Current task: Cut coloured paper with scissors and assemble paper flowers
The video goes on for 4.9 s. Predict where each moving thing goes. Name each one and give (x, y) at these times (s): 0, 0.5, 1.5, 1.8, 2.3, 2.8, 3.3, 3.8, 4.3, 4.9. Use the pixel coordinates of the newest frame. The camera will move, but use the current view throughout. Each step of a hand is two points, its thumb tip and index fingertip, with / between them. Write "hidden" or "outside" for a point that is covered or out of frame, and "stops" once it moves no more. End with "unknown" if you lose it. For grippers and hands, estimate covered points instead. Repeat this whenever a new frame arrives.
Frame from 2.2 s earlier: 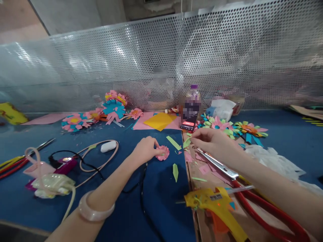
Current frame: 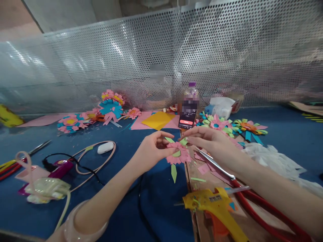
right hand: (188, 138)/(185, 136) (187, 140)/(184, 143) (185, 141)/(182, 143) (186, 140)/(183, 142) (188, 140)/(184, 145) (189, 139)/(185, 144) (188, 139)/(185, 143) (187, 139)/(185, 143) (188, 140)/(186, 144) (191, 132)/(184, 137)

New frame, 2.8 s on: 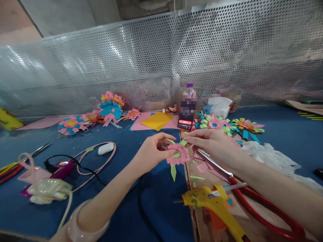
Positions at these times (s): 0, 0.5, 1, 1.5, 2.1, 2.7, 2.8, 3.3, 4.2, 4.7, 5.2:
small pink paper flower: (177, 154) (177, 154) (178, 155) (178, 156) (178, 155) (164, 142) (164, 142) (164, 143) (173, 151) (181, 153) (187, 163)
light green paper leaf: (183, 143) (183, 143) (183, 143) (184, 144) (185, 141) (168, 128) (168, 128) (168, 129) (180, 140) (200, 168) (207, 180)
light green paper leaf: (173, 172) (173, 172) (173, 172) (173, 172) (173, 172) (173, 172) (173, 172) (173, 169) (187, 136) (209, 144) (208, 159)
left hand: (179, 151)/(177, 141) (179, 151)/(177, 141) (179, 152)/(177, 139) (180, 153)/(178, 140) (179, 153)/(177, 137) (165, 139)/(162, 126) (165, 139)/(162, 126) (164, 140)/(163, 126) (174, 149)/(170, 134) (172, 172)/(191, 175) (174, 178)/(197, 181)
right hand: (187, 138)/(184, 143) (186, 138)/(183, 142) (185, 138)/(184, 142) (186, 139)/(184, 143) (189, 132)/(183, 136) (176, 165)/(168, 162) (173, 166)/(168, 164) (177, 164)/(176, 166) (197, 137)/(193, 138) (217, 147)/(213, 147) (217, 160)/(212, 162)

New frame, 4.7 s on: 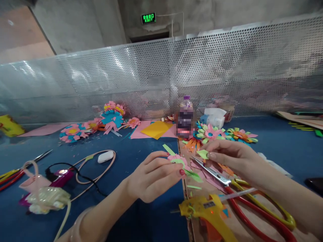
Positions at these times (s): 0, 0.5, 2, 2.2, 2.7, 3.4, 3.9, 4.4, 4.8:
small pink paper flower: (178, 161) (183, 171) (174, 161) (177, 163) (180, 167) (180, 167) (180, 165) (180, 165) (183, 165)
light green paper leaf: (194, 176) (200, 187) (175, 147) (178, 148) (182, 152) (183, 152) (184, 151) (184, 151) (188, 151)
light green paper leaf: (202, 154) (201, 168) (194, 154) (193, 156) (191, 162) (191, 163) (193, 162) stops
left hand: (169, 179)/(186, 182) (171, 186)/(190, 187) (174, 156)/(171, 148) (176, 159)/(174, 146) (181, 165)/(179, 148) (181, 166)/(180, 148) (181, 165)/(180, 147) (182, 164)/(180, 146) (185, 165)/(181, 146)
right hand: (210, 156)/(207, 156) (208, 168)/(204, 171) (201, 153)/(199, 155) (200, 154)/(198, 157) (197, 159)/(194, 163) (196, 158)/(194, 164) (197, 152)/(197, 162) (187, 165)/(185, 161) (189, 166)/(187, 165)

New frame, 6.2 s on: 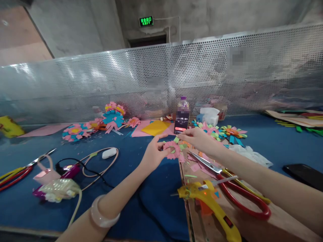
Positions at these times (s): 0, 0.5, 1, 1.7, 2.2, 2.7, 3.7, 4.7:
right hand: (178, 135)/(180, 143) (175, 140)/(179, 144) (172, 146)/(174, 139) (174, 146)/(174, 137) (179, 142)/(177, 143) (181, 147)/(180, 151) (181, 147)/(181, 153) (183, 142)/(183, 150)

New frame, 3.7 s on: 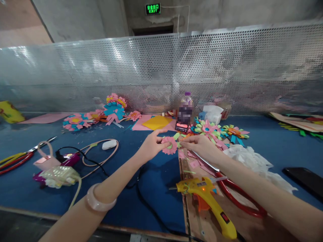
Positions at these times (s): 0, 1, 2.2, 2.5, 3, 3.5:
light green paper leaf: (179, 144) (179, 141) (180, 141) (181, 137) (183, 141) (185, 140)
right hand: (182, 143)/(181, 148) (184, 138)/(184, 146) (184, 140)/(184, 148) (183, 137)/(181, 137) (177, 143)/(176, 142) (178, 144)/(177, 145)

